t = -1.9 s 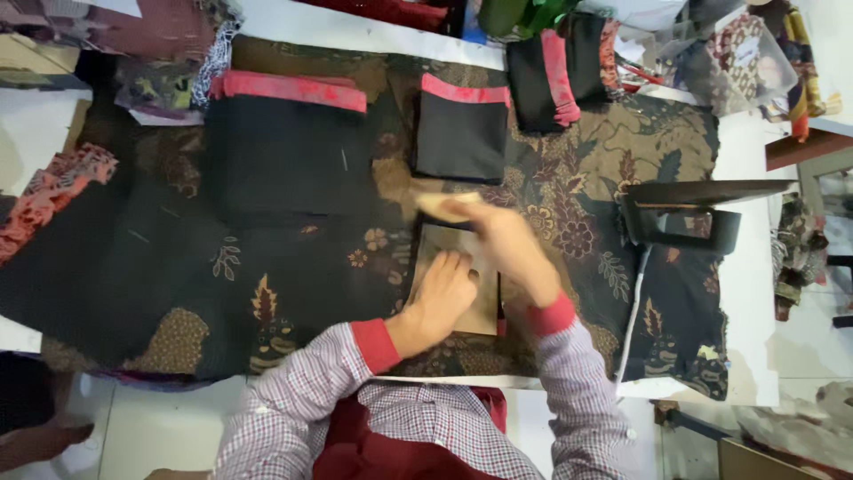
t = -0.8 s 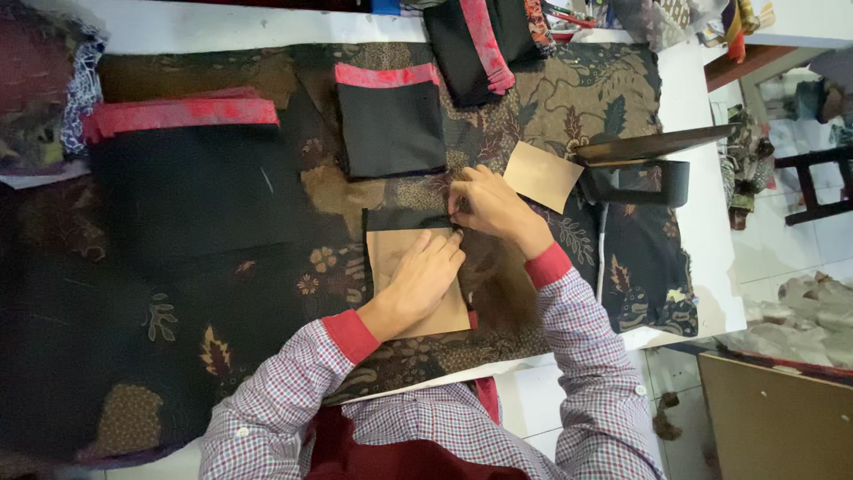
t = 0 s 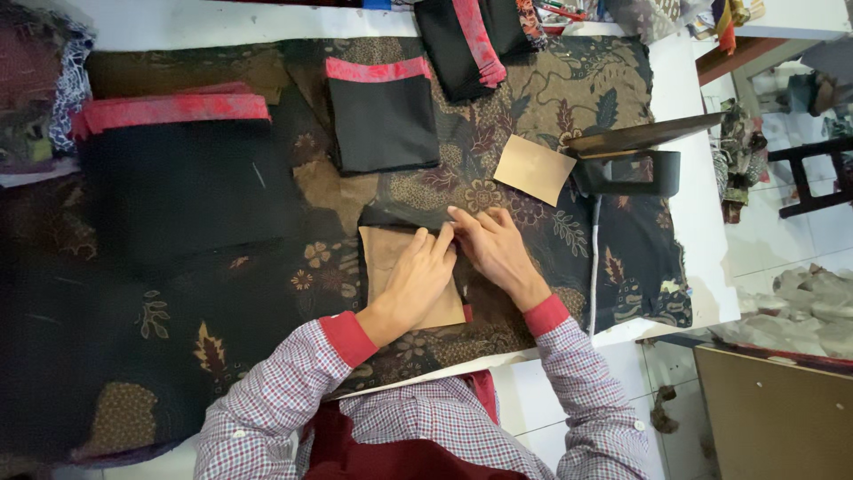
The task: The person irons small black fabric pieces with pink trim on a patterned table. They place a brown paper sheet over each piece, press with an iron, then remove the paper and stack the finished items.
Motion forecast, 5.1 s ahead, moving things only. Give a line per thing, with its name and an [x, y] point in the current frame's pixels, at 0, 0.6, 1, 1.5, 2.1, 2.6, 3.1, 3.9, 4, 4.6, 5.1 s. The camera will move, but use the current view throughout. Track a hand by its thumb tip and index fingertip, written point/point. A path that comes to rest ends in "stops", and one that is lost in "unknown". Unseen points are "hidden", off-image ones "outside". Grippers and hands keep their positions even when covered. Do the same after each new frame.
clothes iron: [629, 160] [629, 160] [591, 187] [491, 253] [512, 261] [512, 261] [512, 261] [512, 261] [512, 261] [454, 238] [409, 239]
large brown paper template: [412, 277] [411, 278] [413, 279] [420, 281] [408, 286] [410, 293] [405, 295] [402, 295] [399, 294] [415, 294] [415, 294]
black fabric piece with pink trim: [412, 269] [411, 270] [413, 270] [419, 271] [407, 274] [410, 280] [407, 284] [406, 285] [403, 285] [412, 284] [412, 288]
left hand: [443, 266]/[444, 248] [441, 269]/[446, 251] [442, 269]/[449, 247] [438, 280]/[436, 277] [362, 260]/[353, 240] [364, 262]/[360, 251] [362, 275]/[360, 252] [364, 276]/[355, 244] [363, 276]/[356, 241] [366, 277]/[355, 259] [355, 267]/[352, 248]
right hand: [461, 238]/[453, 205] [584, 216]/[623, 214] [585, 194]/[616, 196] [469, 239]/[501, 229] [381, 233]/[381, 219] [366, 233]/[374, 223] [365, 234]/[367, 227] [370, 260]/[357, 244] [370, 266]/[356, 249] [439, 235]/[478, 220] [396, 254]/[424, 231]

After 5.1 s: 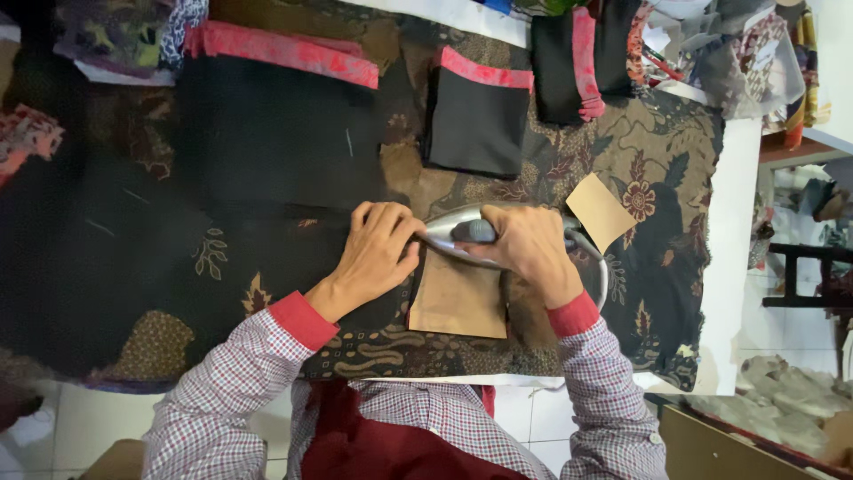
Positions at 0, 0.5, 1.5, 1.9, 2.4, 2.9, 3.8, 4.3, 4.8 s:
clothes iron: [480, 237] [529, 267] [712, 235] stops
small brown paper card: [600, 212] [600, 212] [603, 202] [496, 227] [490, 250] [454, 250] [584, 248] stops
large brown paper template: [458, 293] [458, 293] [458, 293] [458, 293] [458, 293] [458, 293] [478, 311] [605, 195] [605, 195]
black fabric piece with pink trim: [458, 283] [464, 276] [463, 274] [455, 279] [455, 279] [455, 279] [452, 260] [452, 273] [454, 272]
left hand: [416, 248]/[420, 229] [421, 257]/[426, 234] [419, 259]/[424, 232] [419, 260]/[422, 234] [419, 260]/[422, 236] [416, 261]/[419, 213] [414, 255]/[424, 227] [390, 314]/[398, 304] [403, 310]/[410, 302]
right hand: [460, 247]/[494, 233] [515, 270]/[543, 256] [572, 214]/[595, 186] [487, 257]/[473, 220] [499, 280]/[473, 246] [448, 275]/[430, 240] [545, 346]/[539, 341] [511, 331]/[513, 316] [473, 350]/[491, 318]

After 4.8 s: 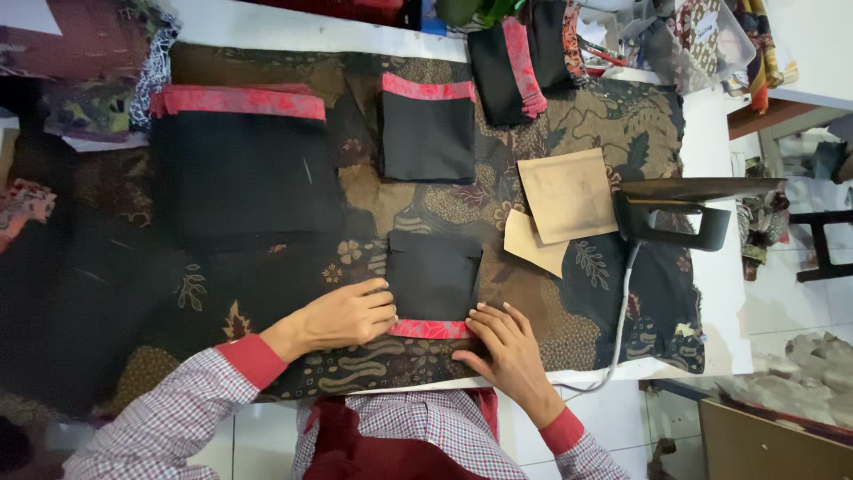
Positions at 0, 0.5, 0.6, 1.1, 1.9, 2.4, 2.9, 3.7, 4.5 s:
black fabric piece with pink trim: [435, 285] [460, 237] [458, 192] [433, 116] [430, 109] hidden hidden hidden hidden
stack of black pink-trimmed pockets: [428, 128] [428, 128] [428, 128] [428, 128] [433, 115] [435, 201] [425, 183] [432, 176] [424, 151]
folded bundle of black pink-trimmed pockets: [507, 73] [507, 73] [507, 73] [507, 73] [507, 73] [507, 73] [507, 73] [515, 53] [474, 57]
left hand: [383, 325]/[390, 317] [410, 220]/[412, 213] [415, 162]/[414, 153] [399, 74]/[392, 65] [415, 81]/[404, 68] [388, 212]/[399, 200] [390, 187]/[369, 135] [391, 212]/[406, 209] [377, 146]/[405, 133]
right hand: [457, 356]/[470, 322] [514, 234]/[512, 231] [520, 173]/[519, 169] [478, 79]/[488, 74] [458, 92]/[481, 81] [481, 221]/[469, 201] [461, 184]/[462, 167] [510, 79]/[537, 91] [503, 81]/[503, 55]

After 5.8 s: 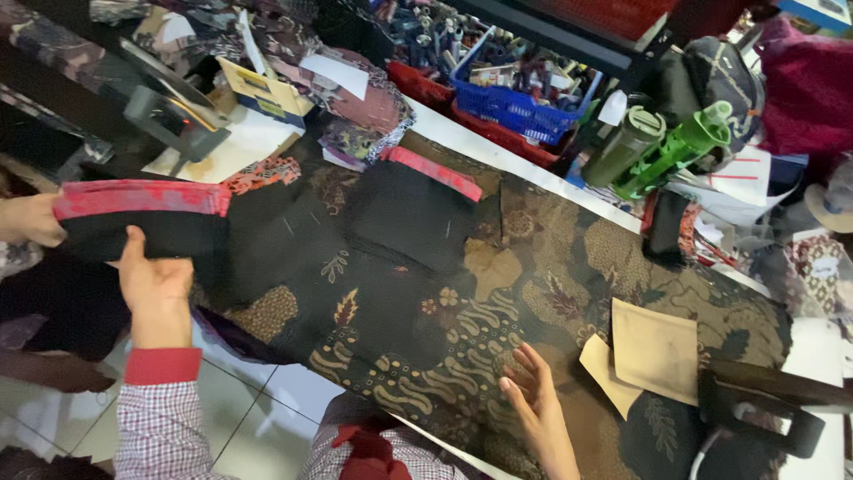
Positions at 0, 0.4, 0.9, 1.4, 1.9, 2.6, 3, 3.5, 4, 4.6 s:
clothes iron: [766, 407] [766, 407] [766, 407] [766, 407] [766, 407] [793, 433] [786, 430] [797, 455] [688, 479] [597, 442]
black fabric piece with pink trim: [413, 211] [413, 211] [427, 218] [425, 223] [430, 223] [433, 223] [434, 223] [495, 289] [536, 409] [518, 391]
left hand: [129, 225]/[138, 211] [199, 192]/[205, 185] [469, 198]/[475, 186] [467, 200]/[469, 193] [468, 195]/[465, 191] [467, 199]/[468, 186] [470, 196]/[470, 183] [532, 265]/[531, 263] [557, 349]/[554, 343] [532, 341]/[527, 335]
right hand: [506, 383]/[524, 346] [524, 392]/[537, 361] [638, 454]/[642, 438] outside [750, 451]/[809, 469] [754, 445]/[809, 458] [754, 448]/[794, 457] [813, 467]/outside [685, 474]/outside [587, 418]/[626, 441]

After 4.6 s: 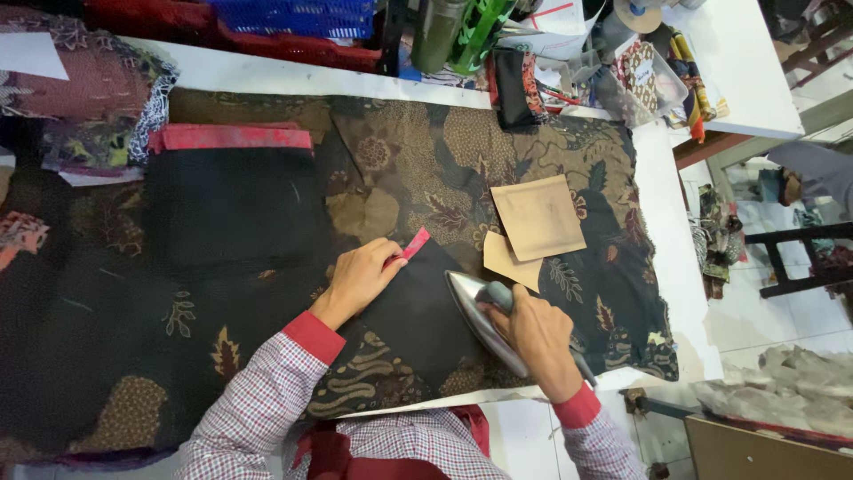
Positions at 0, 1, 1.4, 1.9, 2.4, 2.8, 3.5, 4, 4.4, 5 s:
clothes iron: [496, 317] [620, 251] stops
large brown paper template: [538, 217] [538, 217] [538, 217] [515, 213] [408, 296] [407, 311] stops
black fabric piece with pink trim: [416, 309] [446, 228] [423, 270] [416, 297] [410, 300] stops
left hand: [404, 261]/[397, 257] [455, 224]/[446, 217] [438, 322]/[433, 315] [423, 353]/[424, 346] [390, 350]/[381, 342] [379, 341]/[375, 279] [382, 346]/[377, 284] stops
right hand: [479, 306]/[517, 306] [590, 300]/[606, 303] [566, 287]/[582, 291] [536, 256]/[536, 242] [452, 343]/[438, 320] [452, 357]/[434, 335] [449, 351]/[444, 322] stops

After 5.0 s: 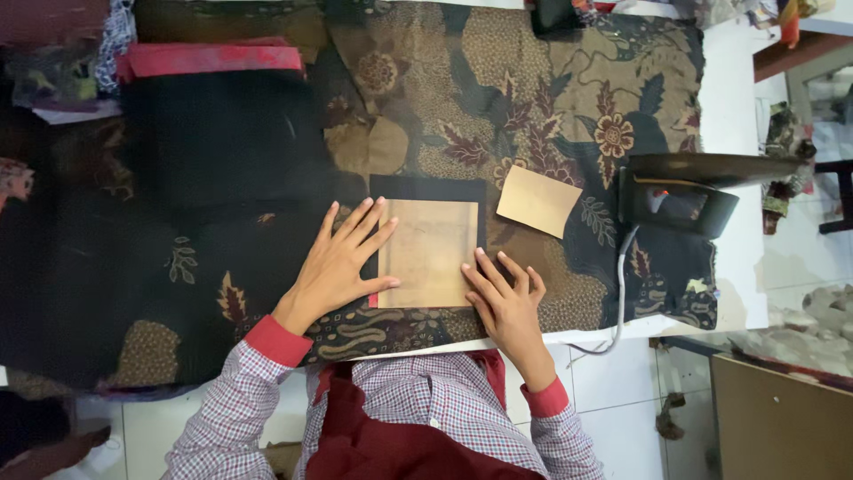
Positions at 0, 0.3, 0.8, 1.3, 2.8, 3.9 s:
clothes iron: [682, 192] [682, 192] [682, 192] [682, 192] [504, 303] [501, 299]
left hand: [399, 287]/[395, 219] [400, 286]/[396, 219] [442, 295]/[466, 256] [460, 275]/[496, 251] [448, 289]/[474, 263] [436, 271]/[474, 233]
right hand: [469, 295]/[466, 265] [469, 295]/[466, 265] [477, 299]/[502, 265] [475, 297]/[484, 287] [511, 303]/[537, 309] [514, 304]/[540, 297]

